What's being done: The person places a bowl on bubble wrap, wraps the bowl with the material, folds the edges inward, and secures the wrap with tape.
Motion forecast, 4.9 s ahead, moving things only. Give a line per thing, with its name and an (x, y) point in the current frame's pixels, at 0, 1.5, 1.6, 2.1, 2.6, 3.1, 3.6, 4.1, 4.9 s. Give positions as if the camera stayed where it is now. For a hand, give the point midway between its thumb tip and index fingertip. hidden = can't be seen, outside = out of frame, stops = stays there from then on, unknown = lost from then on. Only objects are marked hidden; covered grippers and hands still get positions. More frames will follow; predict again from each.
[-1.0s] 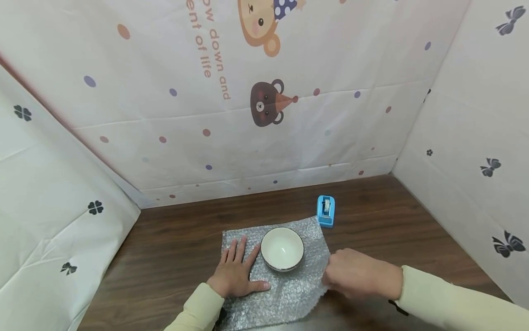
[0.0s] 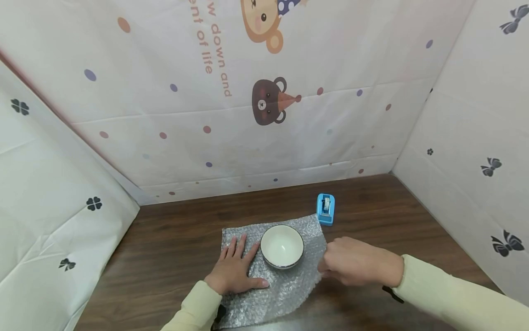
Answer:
bubble wrap sheet: (275, 278) (270, 269) (271, 269) (265, 263) (263, 261) (265, 262) (270, 267) stops
left hand: (265, 265) (277, 255) (282, 256) (301, 254) (304, 240) (305, 239) (298, 239) (291, 236) (278, 236)
right hand: (329, 282) (316, 260) (315, 260) (309, 255) (301, 250) (300, 248) (298, 244) (298, 240) (305, 241)

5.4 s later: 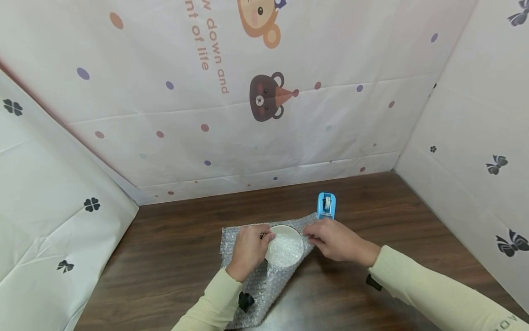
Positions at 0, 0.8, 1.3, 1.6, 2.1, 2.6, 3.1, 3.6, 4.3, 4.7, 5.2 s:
right hand: (307, 243) (308, 240) (313, 226) (312, 219) (312, 217) (312, 215) (304, 207) (298, 207) (291, 216) (286, 226) (281, 236)

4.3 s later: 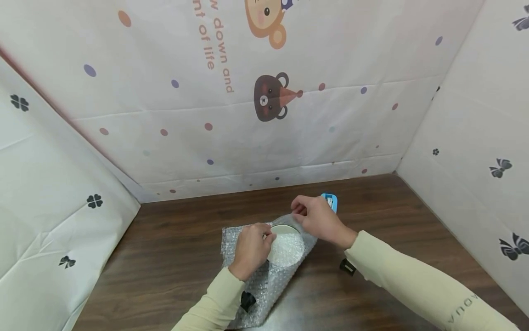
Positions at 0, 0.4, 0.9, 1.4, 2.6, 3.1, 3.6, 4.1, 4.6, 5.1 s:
bubble wrap sheet: (269, 268) (269, 270) (267, 270) (265, 271) (265, 272) (265, 271) (262, 270) (260, 271) (259, 272) (255, 272)
left hand: (276, 238) (275, 238) (275, 238) (275, 239) (277, 242) (274, 243) (274, 244) (273, 243) (274, 236) (262, 221)
right hand: (293, 215) (288, 226) (283, 236) (277, 241) (293, 235) (302, 252) (297, 252) (283, 264) unknown

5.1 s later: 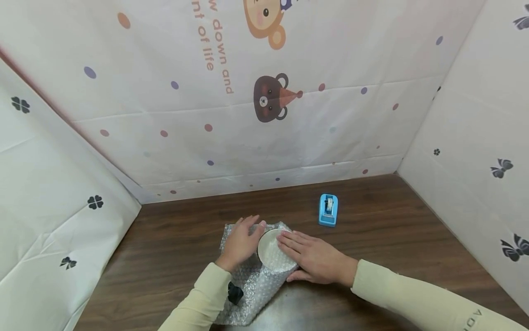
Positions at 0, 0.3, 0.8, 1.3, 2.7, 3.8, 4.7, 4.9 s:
left hand: (263, 221) (255, 221) (233, 223) (230, 227) (243, 218) (266, 217) (255, 207) (267, 213)

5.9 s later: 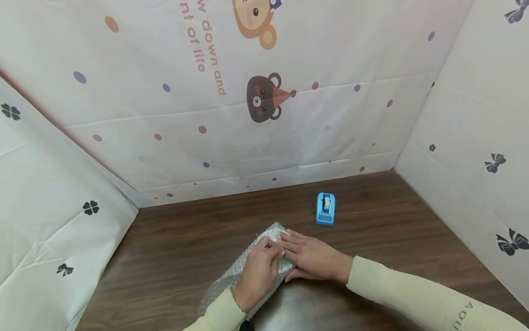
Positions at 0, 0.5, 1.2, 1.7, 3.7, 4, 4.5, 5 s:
bubble wrap sheet: (253, 267) (252, 266) (251, 264) (257, 261) (253, 277) (253, 277) (254, 276) (259, 270)
left hand: (285, 255) (285, 263) (285, 269) (285, 267) (220, 298) (219, 296) (227, 308) (238, 280)

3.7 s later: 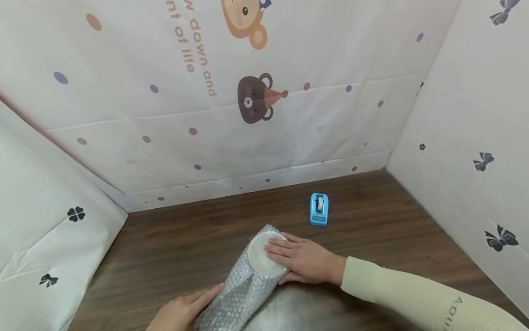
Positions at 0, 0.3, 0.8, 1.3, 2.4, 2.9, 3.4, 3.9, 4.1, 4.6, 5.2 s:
bubble wrap sheet: (246, 280) (246, 281) (248, 280) (253, 273) (266, 260) (268, 258) stops
left hand: (213, 304) (212, 301) (221, 314) (231, 285) (268, 235) (270, 232) stops

